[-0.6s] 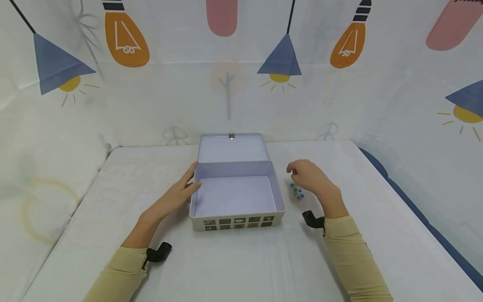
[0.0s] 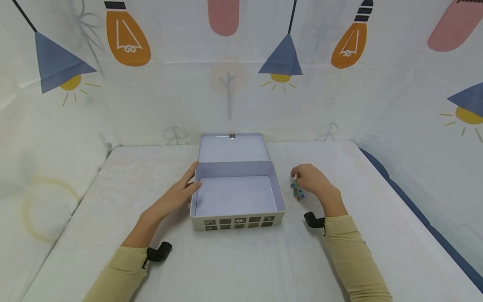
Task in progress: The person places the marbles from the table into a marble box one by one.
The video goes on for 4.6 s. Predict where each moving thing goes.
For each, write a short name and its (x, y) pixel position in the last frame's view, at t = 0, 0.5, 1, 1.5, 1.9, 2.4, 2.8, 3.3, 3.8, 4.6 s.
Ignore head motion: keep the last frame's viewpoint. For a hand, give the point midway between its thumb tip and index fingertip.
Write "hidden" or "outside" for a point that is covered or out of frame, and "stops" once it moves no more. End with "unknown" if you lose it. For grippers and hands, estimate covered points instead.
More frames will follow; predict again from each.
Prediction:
dark teal glass marble: (294, 181) (295, 181) (294, 181) (295, 177) (293, 174) (290, 171) (285, 171) (276, 174) (266, 180) (256, 192)
right hand: (299, 179) (298, 183) (298, 183) (296, 178) (294, 176) (290, 173) (285, 173) (275, 177) (264, 184) (255, 194)

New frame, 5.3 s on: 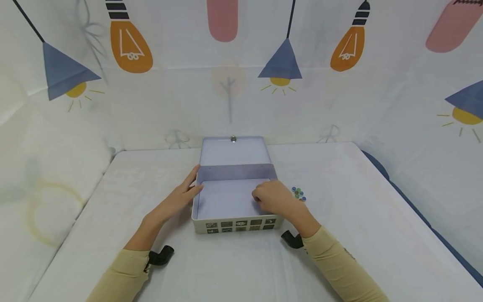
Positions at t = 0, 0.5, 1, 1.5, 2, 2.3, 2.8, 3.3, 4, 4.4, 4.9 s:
dark teal glass marble: (257, 200) (256, 201) (234, 206) (208, 212) stops
right hand: (261, 204) (259, 203) (258, 199) (273, 179) (290, 172) (298, 175) (300, 183) (299, 186) (297, 187) (292, 188) (293, 184)

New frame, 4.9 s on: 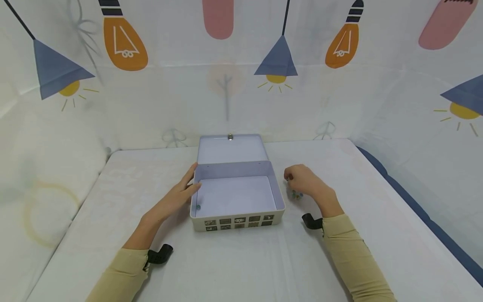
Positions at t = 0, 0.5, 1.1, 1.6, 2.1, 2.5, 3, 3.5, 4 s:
blue glass marble: (288, 179) (290, 173) (285, 171) (277, 174) (267, 181) (262, 186) (257, 193) (256, 195) (256, 198)
right hand: (290, 181) (290, 176) (286, 174) (277, 178) (266, 185) (262, 190) (256, 197) (257, 200) (260, 202)

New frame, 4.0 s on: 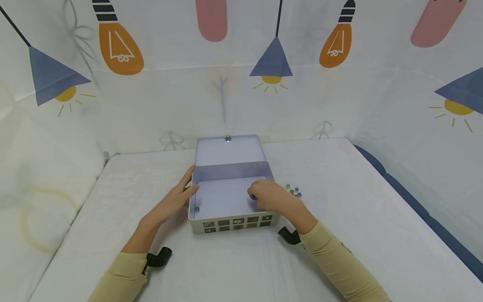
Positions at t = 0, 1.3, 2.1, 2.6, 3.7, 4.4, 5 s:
blue glass marble: (254, 198) hidden hidden hidden hidden (197, 218) hidden
right hand: (258, 202) (256, 200) (262, 184) (272, 174) (290, 182) stops

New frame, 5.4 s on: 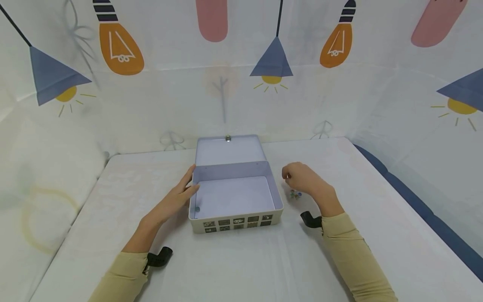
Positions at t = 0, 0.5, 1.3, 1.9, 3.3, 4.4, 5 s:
green glass marble: (286, 178) (284, 170) (270, 176) (259, 187) (252, 200) (196, 209) (196, 209)
right hand: (286, 180) (283, 173) (268, 181) (258, 190) (256, 203) (255, 197) (262, 184)

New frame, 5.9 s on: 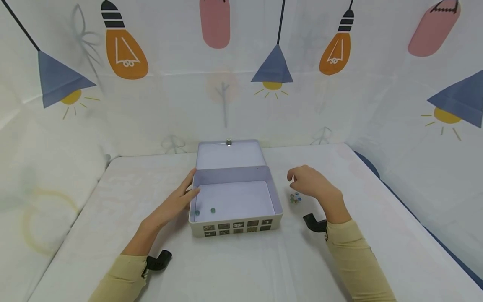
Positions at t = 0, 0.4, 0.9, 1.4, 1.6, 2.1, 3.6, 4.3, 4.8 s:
blue-green glass marble: (297, 195) (297, 195) (294, 192) (293, 191) (293, 189) (292, 184) hidden (254, 196) (254, 200)
right hand: (292, 184) (295, 189) (296, 195) (297, 195) (296, 193) (294, 187) unknown

